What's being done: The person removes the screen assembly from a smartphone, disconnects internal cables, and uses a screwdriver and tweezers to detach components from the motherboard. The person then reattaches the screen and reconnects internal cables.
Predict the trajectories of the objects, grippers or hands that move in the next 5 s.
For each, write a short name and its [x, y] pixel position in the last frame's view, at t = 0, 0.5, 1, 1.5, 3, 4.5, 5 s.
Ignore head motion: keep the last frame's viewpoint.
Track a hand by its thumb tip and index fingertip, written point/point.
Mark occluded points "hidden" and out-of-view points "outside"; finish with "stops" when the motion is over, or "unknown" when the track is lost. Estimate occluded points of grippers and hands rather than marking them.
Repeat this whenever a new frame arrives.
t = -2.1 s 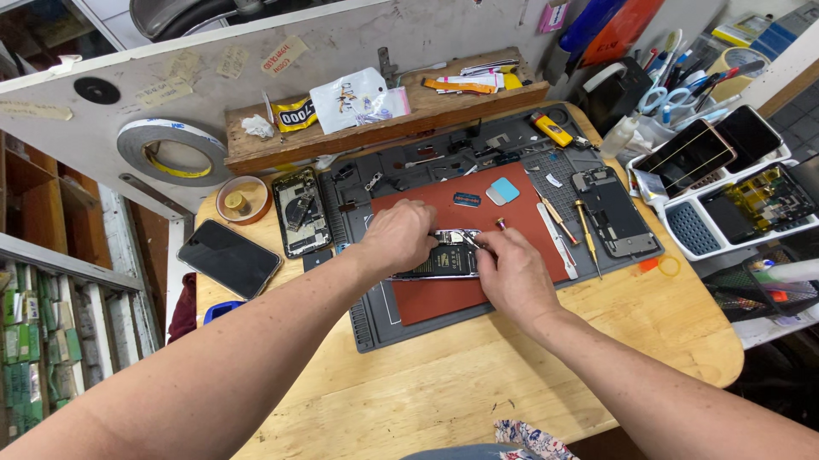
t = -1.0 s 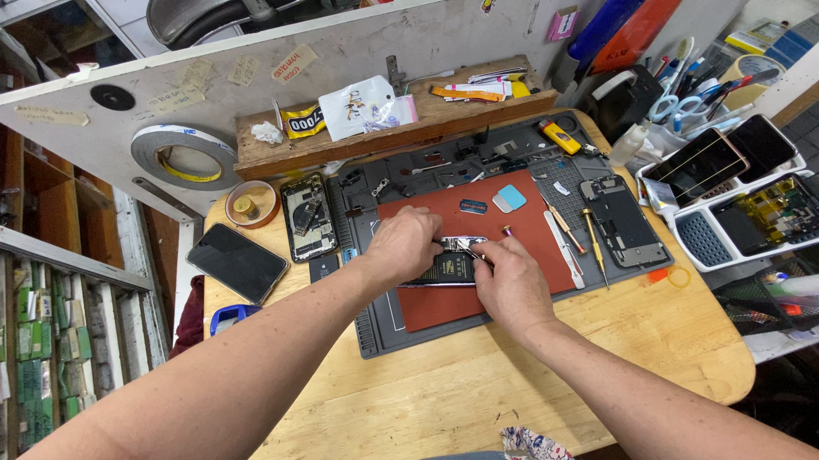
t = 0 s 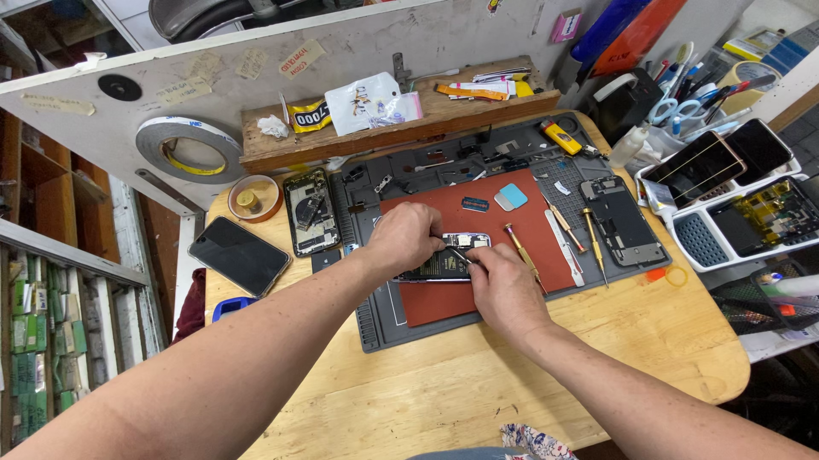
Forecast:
curved metal tweezers: [463, 257] [460, 255] [461, 258] [462, 258] [472, 254] [467, 254] [473, 241]
right hand: [472, 267]/[470, 257] [472, 261]/[469, 256] [473, 269]/[469, 259] [474, 270]/[469, 259] [484, 261]/[481, 254] [478, 264]/[476, 254] [476, 250]/[471, 240]

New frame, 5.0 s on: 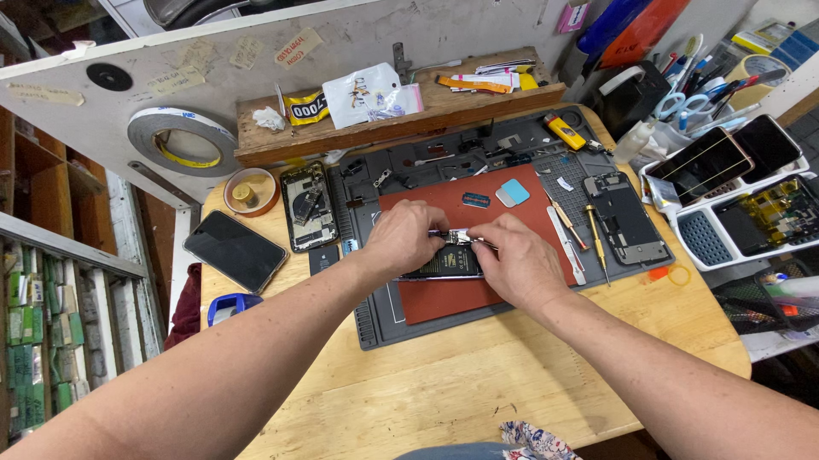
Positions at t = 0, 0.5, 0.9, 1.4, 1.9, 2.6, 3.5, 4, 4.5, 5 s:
curved metal tweezers: [476, 239] [468, 238] [470, 240] [477, 239] [476, 239] hidden [463, 220] [463, 222] [464, 222] [476, 265]
left hand: [440, 244]/[441, 232] [437, 243]/[441, 234] [436, 244]/[436, 236] [435, 244]/[433, 236] [434, 242]/[440, 236] [423, 266]/[421, 271] [418, 258]/[396, 233] [414, 260]/[398, 230] [415, 262]/[398, 231] [408, 268]/[398, 223]
right hand: [479, 249]/[474, 238] [480, 248]/[475, 241] [483, 250]/[478, 242] [484, 247]/[479, 241] [486, 244]/[478, 236] [465, 292]/[482, 214] [450, 244]/[467, 246] [448, 245]/[460, 246] [453, 251]/[463, 246] [476, 274]/[474, 262]

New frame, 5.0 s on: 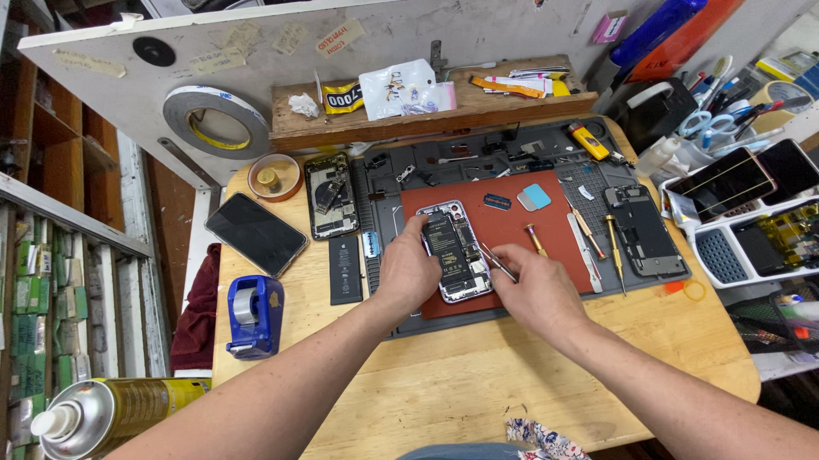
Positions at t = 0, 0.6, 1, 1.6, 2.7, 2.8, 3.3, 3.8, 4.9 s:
curved metal tweezers: [496, 263] [486, 270] [484, 270] [484, 268] [484, 268] [484, 267] [511, 243] [483, 226] [496, 207]
left hand: [429, 262]/[421, 217] [433, 262]/[420, 219] [432, 262]/[419, 219] [432, 262]/[419, 219] [432, 263]/[418, 219] [432, 263]/[418, 219] [431, 263]/[419, 219] [433, 260]/[419, 217] [452, 224]/[452, 225]
right hand: [496, 273]/[494, 261] [491, 277]/[492, 272] [494, 279]/[494, 272] [492, 279]/[495, 270] [494, 277]/[492, 267] [495, 277]/[492, 266] [494, 251]/[503, 253] [470, 246]/[480, 242] [489, 218]/[496, 223]

